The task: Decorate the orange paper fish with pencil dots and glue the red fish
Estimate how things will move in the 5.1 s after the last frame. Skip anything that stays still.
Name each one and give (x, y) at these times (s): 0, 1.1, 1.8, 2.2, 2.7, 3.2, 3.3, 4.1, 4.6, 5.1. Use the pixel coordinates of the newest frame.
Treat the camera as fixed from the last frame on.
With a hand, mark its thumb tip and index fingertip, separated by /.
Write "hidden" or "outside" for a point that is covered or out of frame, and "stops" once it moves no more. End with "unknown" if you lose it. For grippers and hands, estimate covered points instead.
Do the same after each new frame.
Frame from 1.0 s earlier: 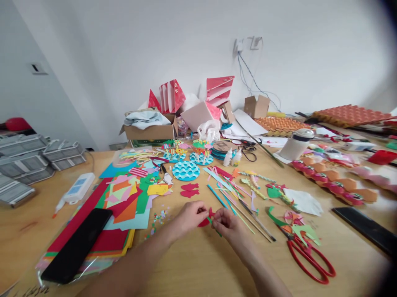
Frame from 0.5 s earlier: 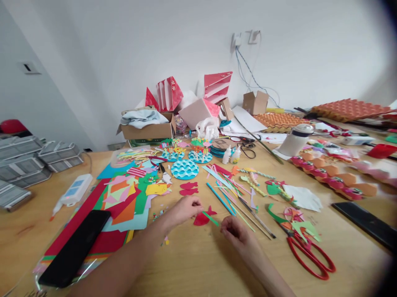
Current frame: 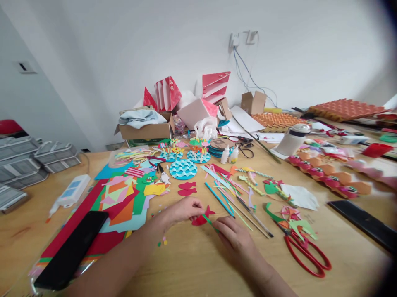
green paper strip: (208, 220) (204, 219) (204, 219) (203, 219) (200, 223) stops
left hand: (208, 213)/(203, 216) (199, 210)/(200, 213) (200, 210)/(199, 213) (199, 210)/(198, 213) (196, 212)/(195, 215) stops
right hand: (220, 228)/(211, 226) (210, 227)/(208, 233) (210, 228)/(208, 234) (209, 228)/(207, 234) (207, 231)/(204, 237) stops

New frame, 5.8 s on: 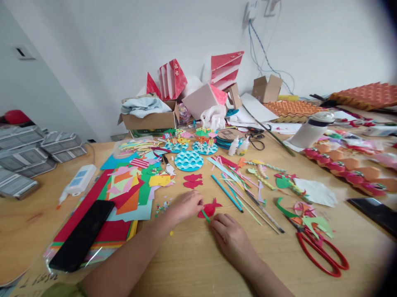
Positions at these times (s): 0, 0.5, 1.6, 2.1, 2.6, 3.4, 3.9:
long wooden skewer: (259, 212) (259, 212) (261, 211) (233, 228) (232, 236) (225, 201) (221, 204)
left hand: (201, 205)/(200, 208) (198, 202)/(201, 204) (223, 226)/(223, 219) (228, 211)/(227, 220) (225, 215)/(227, 221) (214, 252)/(213, 228) (217, 253)/(214, 228)
right hand: (213, 225)/(210, 231) (214, 232)/(213, 237) (266, 221)/(267, 228) (248, 238)/(243, 236) (230, 236)/(213, 221) (218, 205)/(215, 212) (213, 208)/(211, 214)

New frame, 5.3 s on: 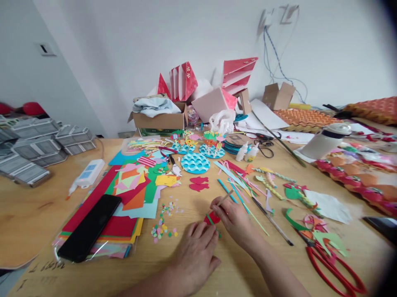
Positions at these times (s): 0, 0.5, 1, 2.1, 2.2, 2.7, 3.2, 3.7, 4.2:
long wooden skewer: (220, 202) (222, 203) (219, 197) (227, 206) (228, 206) (231, 211) (232, 212) (232, 211) (236, 217)
left hand: (223, 259)/(220, 234) (223, 260)/(220, 234) (223, 260)/(220, 234) (222, 259)/(220, 233) (222, 260)/(220, 235) (199, 218)/(209, 216) (199, 210)/(207, 210) stops
right hand: (215, 205)/(214, 212) (215, 208)/(214, 215) (213, 205)/(212, 211) (218, 210)/(216, 218) (218, 210)/(217, 218) (220, 214)/(217, 222) (220, 215)/(219, 223) (220, 215)/(218, 222) (224, 219)/(221, 227)

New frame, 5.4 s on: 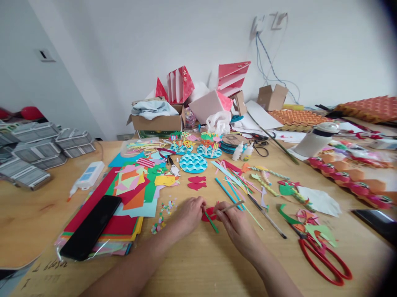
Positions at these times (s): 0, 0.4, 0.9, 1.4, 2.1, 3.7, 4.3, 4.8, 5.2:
long wooden skewer: (228, 208) (230, 209) (228, 209) (231, 213) (241, 217) (270, 229) stops
right hand: (218, 211)/(216, 218) (220, 212)/(219, 221) (219, 212)/(218, 220) (220, 213)/(218, 223) (227, 220)/(223, 228) (258, 200)/(253, 204) (244, 189)/(246, 192) (247, 188)/(247, 192) (238, 188)/(243, 191)

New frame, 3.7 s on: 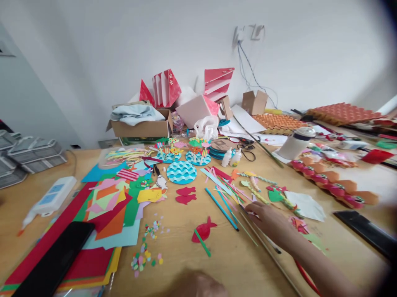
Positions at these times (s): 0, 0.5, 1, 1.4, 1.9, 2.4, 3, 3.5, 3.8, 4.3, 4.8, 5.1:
pink paper strip: hidden hidden hidden hidden hidden hidden hidden hidden hidden (235, 189) (213, 222) (212, 234)
right hand: (249, 212)/(244, 215) (234, 199)/(236, 202) (237, 197)/(237, 202) (228, 197)/(234, 200) (236, 198)/(237, 201) unknown

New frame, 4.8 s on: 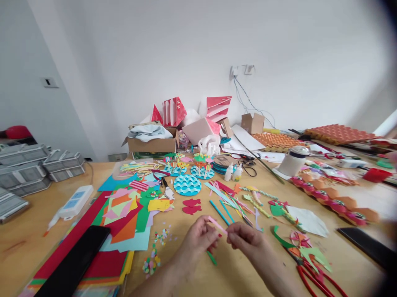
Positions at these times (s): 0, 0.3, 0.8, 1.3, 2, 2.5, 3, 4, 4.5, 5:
pink paper strip: (218, 226) (217, 238) (217, 234) (217, 233) (217, 242) (218, 239) (223, 246) (217, 245) (212, 242) (209, 244)
left hand: (219, 232)/(217, 228) (217, 226)/(209, 233) (218, 229)/(211, 232) (217, 226)/(210, 228) (212, 224)/(204, 229) (218, 234)/(212, 237) (214, 229)/(206, 231) (214, 235)/(209, 238) (205, 232)/(205, 234) (200, 233)/(201, 236)
right hand: (227, 233)/(227, 237) (222, 243)/(225, 248) (216, 237)/(221, 249) (220, 240)/(221, 242) (224, 253)/(228, 262) (218, 243)/(222, 252) (235, 263)/(239, 273) (223, 252)/(227, 253) (218, 252)/(221, 260) (218, 255)/(215, 262)

